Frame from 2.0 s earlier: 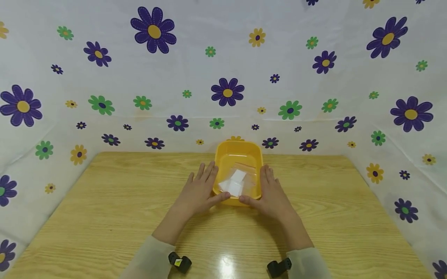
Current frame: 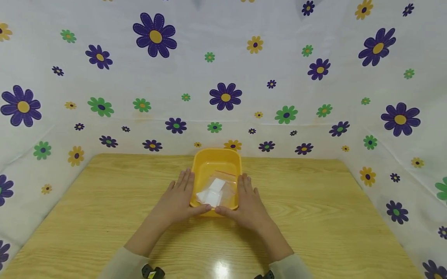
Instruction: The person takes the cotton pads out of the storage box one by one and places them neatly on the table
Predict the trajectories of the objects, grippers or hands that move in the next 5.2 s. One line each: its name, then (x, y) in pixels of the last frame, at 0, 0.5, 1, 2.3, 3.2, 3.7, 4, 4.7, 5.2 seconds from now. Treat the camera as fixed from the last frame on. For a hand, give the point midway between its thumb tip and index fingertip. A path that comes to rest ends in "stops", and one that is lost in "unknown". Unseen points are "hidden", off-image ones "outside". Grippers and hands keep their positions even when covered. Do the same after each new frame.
yellow plastic storage box: (216, 181) (211, 182) (206, 183) (200, 181) stops
cotton pad in clear zip bag: (221, 187) (221, 187) (221, 187) (221, 187) (221, 187) (198, 185) (196, 184) (191, 181) (190, 177)

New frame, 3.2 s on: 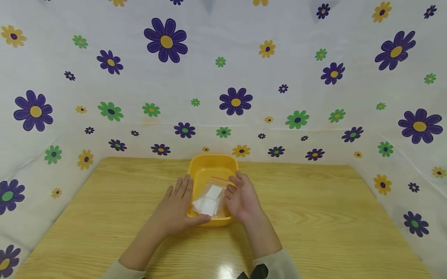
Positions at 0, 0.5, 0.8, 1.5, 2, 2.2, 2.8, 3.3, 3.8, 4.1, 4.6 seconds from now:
cotton pad in clear zip bag: (218, 194) (208, 193) (206, 192) (201, 190) (200, 186) (206, 181) (230, 176) (243, 175) (252, 175) (253, 176) (252, 180)
right hand: (225, 173) (221, 173) (215, 175) (198, 183) (202, 180) (207, 177) (229, 174) (239, 171) (248, 170) (248, 172) (248, 175)

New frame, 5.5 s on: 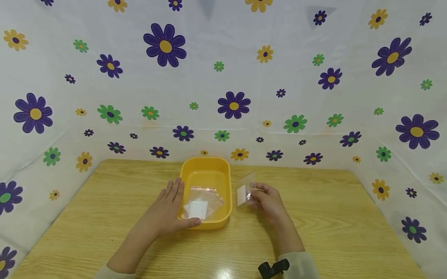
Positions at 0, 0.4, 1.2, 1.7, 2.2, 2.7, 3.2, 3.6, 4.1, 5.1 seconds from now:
cotton pad in clear zip bag: (247, 191) (247, 195) (243, 201) stops
right hand: (242, 185) (243, 188) (246, 194) (240, 185) (223, 182) (214, 186) (207, 187) (201, 184) (201, 184) (197, 187)

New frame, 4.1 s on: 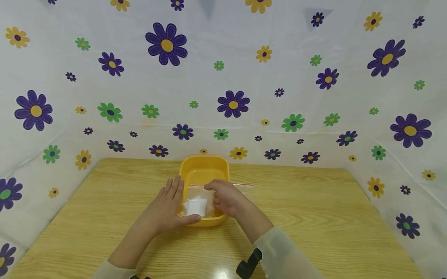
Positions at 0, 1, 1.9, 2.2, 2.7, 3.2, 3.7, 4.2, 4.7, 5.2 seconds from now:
cotton pad in clear zip bag: (199, 201) (194, 197) (195, 193) (197, 192) (202, 191) (207, 190) (212, 188) (217, 186) (222, 186) (227, 184)
right hand: (201, 182) (197, 185) (194, 182) (196, 180) (200, 179) (205, 178) (209, 177) (213, 175) (220, 175) (224, 174)

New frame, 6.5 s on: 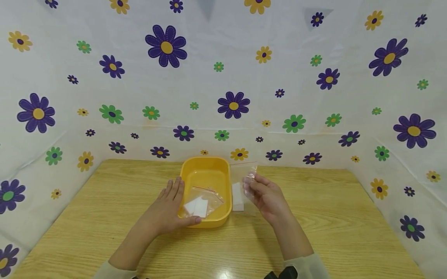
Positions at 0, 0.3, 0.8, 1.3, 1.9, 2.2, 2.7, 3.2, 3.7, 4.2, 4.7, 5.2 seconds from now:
cotton pad in clear zip bag: (243, 184) (248, 185) (256, 186) (266, 186) (269, 190) (271, 193) (270, 196) (269, 199) (268, 201) (268, 200) (270, 199) (273, 199)
right hand: (240, 175) (244, 175) (252, 178) (259, 179) (263, 183) (265, 185) (265, 187) (267, 189) (266, 191) (268, 190) (271, 190) (273, 189)

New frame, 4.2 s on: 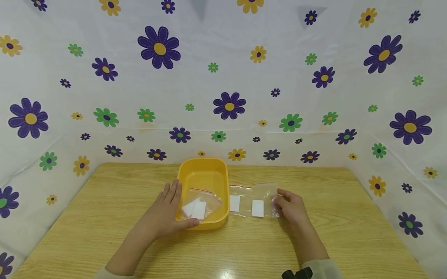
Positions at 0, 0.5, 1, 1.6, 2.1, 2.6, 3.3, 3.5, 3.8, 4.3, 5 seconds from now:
right hand: (266, 190) (269, 190) (271, 189) (268, 189) (269, 188) (255, 185) (227, 186) (221, 187) (214, 188) (204, 187) (201, 190)

